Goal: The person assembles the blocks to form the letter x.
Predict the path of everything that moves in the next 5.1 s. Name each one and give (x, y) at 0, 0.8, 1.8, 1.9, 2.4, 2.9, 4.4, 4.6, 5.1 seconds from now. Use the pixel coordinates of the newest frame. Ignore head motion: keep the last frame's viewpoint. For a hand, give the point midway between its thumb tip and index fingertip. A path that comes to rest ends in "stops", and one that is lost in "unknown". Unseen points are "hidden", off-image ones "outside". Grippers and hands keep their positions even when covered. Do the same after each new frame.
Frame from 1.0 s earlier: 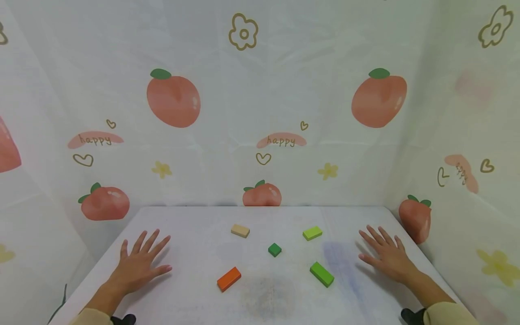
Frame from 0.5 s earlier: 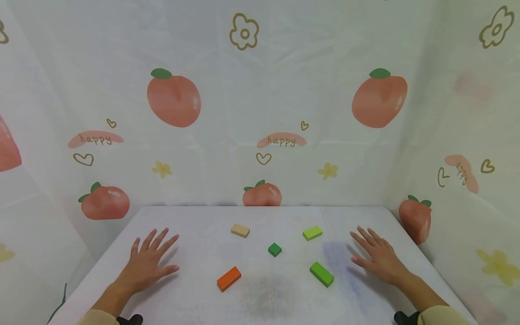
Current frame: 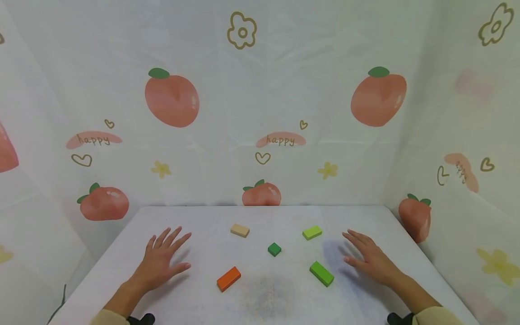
left hand: (187, 252) (203, 244) (220, 233) (222, 234) (234, 238) (243, 243) (264, 244) stops
right hand: (343, 249) (334, 247) (324, 245) (323, 245) (317, 250) (315, 258) (315, 274) stops

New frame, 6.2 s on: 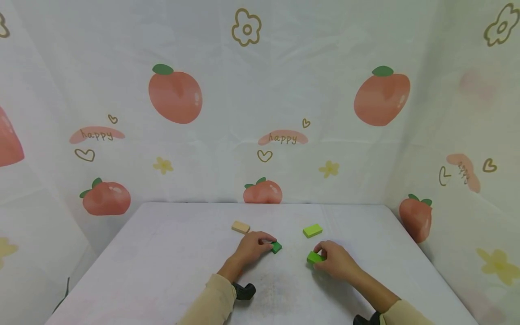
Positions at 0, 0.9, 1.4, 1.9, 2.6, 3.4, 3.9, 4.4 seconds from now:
long green block: (318, 261) (313, 252) (311, 253) (309, 255) (307, 257) (301, 257) (297, 257) (294, 257)
right hand: (314, 263) (309, 255) (307, 256) (305, 257) (302, 258) (296, 257) (292, 257) (288, 257)

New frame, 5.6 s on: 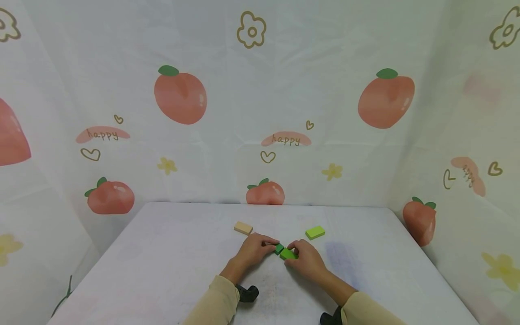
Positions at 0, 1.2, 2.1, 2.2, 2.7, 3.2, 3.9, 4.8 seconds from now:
left hand: (275, 247) (275, 247) (276, 248) (276, 249) (278, 258) (281, 261) unknown
right hand: (285, 259) (282, 257) (283, 252) (284, 251) (293, 250) (299, 249) (307, 241) (314, 233)

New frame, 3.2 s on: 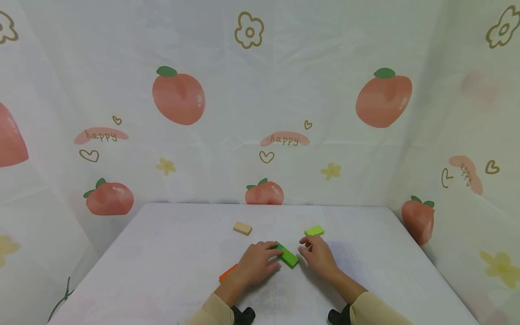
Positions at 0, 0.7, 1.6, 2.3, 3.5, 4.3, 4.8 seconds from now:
right hand: (298, 248) (306, 240) (313, 232) (312, 234) (309, 238) (308, 235) (305, 234)

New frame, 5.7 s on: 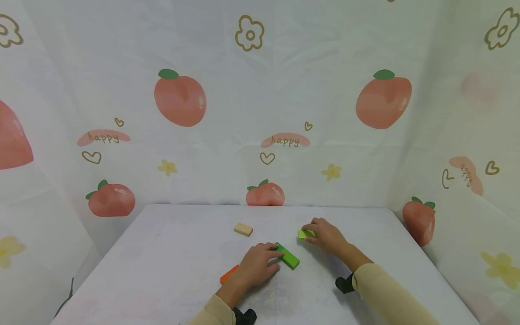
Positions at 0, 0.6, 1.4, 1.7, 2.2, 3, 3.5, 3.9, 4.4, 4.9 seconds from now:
lime yellow-green block: (306, 234) (302, 236) (298, 238) (296, 239) (294, 239) (290, 241) stops
right hand: (302, 239) (298, 240) (294, 242) (292, 243) (290, 244) (286, 247) (285, 247) (285, 246) stops

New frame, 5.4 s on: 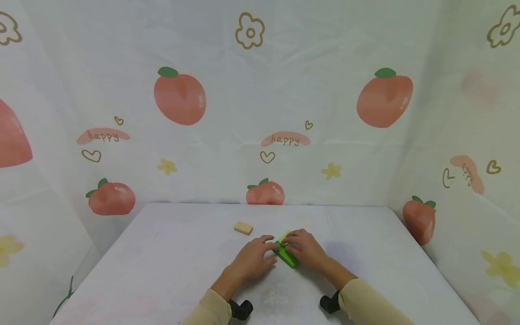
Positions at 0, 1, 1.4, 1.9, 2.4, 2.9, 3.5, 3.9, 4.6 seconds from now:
long orange block: (230, 275) (230, 275) (230, 275) (230, 275) (230, 275) (234, 276) (234, 272) (235, 269) (236, 262)
left hand: (276, 256) (250, 258) (246, 262) (244, 269) (243, 274) (243, 275) (242, 272) (242, 269) (243, 262)

